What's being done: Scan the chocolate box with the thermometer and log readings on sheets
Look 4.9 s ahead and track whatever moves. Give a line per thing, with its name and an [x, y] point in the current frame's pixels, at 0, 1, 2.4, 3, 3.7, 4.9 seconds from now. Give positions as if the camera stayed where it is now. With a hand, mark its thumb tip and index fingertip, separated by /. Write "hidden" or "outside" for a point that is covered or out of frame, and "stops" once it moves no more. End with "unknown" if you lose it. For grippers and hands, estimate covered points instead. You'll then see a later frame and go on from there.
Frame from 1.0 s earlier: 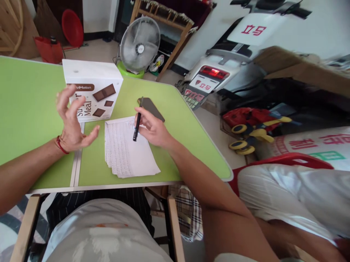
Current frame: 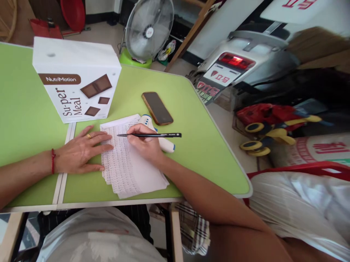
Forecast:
right hand: [128, 136]/[128, 135] [125, 140]/[123, 140] [127, 137]/[126, 138] [126, 138]/[124, 138] [126, 139]/[125, 140] [125, 141]/[124, 142]

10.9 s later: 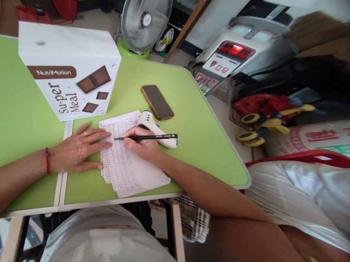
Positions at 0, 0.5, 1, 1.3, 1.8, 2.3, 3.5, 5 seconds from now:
black pen: [146, 137] [146, 138] [147, 137] [147, 137] [148, 137] [148, 136] [149, 136] [132, 152]
white and blue infrared thermometer: [156, 129] [156, 129] [156, 129] [156, 129] [156, 129] [156, 129] [156, 129] [150, 121]
right hand: [125, 139]/[123, 140] [125, 141]/[123, 141] [125, 140]/[124, 141] [126, 140]/[125, 141] [127, 140]/[126, 141] [127, 139]/[126, 141] [128, 139]/[127, 141] [147, 131]/[148, 124]

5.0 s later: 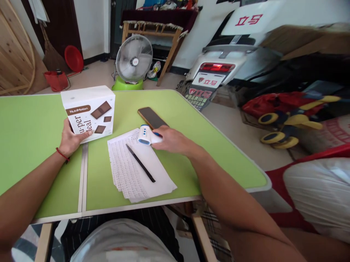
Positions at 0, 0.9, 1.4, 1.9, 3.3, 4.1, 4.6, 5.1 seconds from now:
white chocolate box: hidden [100, 121] [100, 120] [100, 119] [100, 120] [99, 116] [95, 116] [93, 113]
white and blue infrared thermometer: [151, 136] [114, 156] [113, 157] [113, 157] [113, 157] [119, 151] [146, 141] [154, 139]
right hand: [151, 145]/[151, 139] [105, 161]/[107, 159] [104, 160]/[107, 163] [104, 161]/[107, 162] [104, 161]/[106, 163] [113, 155]/[116, 154] [146, 149]/[147, 140] [138, 159]/[142, 156]

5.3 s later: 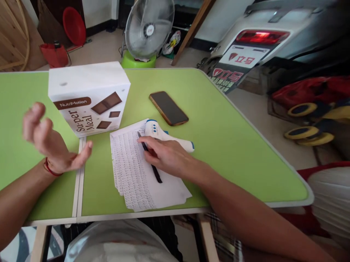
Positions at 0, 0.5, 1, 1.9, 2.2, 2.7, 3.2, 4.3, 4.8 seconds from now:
black pen: [150, 158] [165, 146] [163, 149] stops
left hand: [93, 143]/[57, 123] [117, 189]/[132, 166] [118, 186]/[128, 162] [118, 182]/[125, 160] stops
right hand: [145, 152]/[138, 147] [149, 143]/[148, 137] [137, 150]/[137, 147] [137, 150]/[140, 153] stops

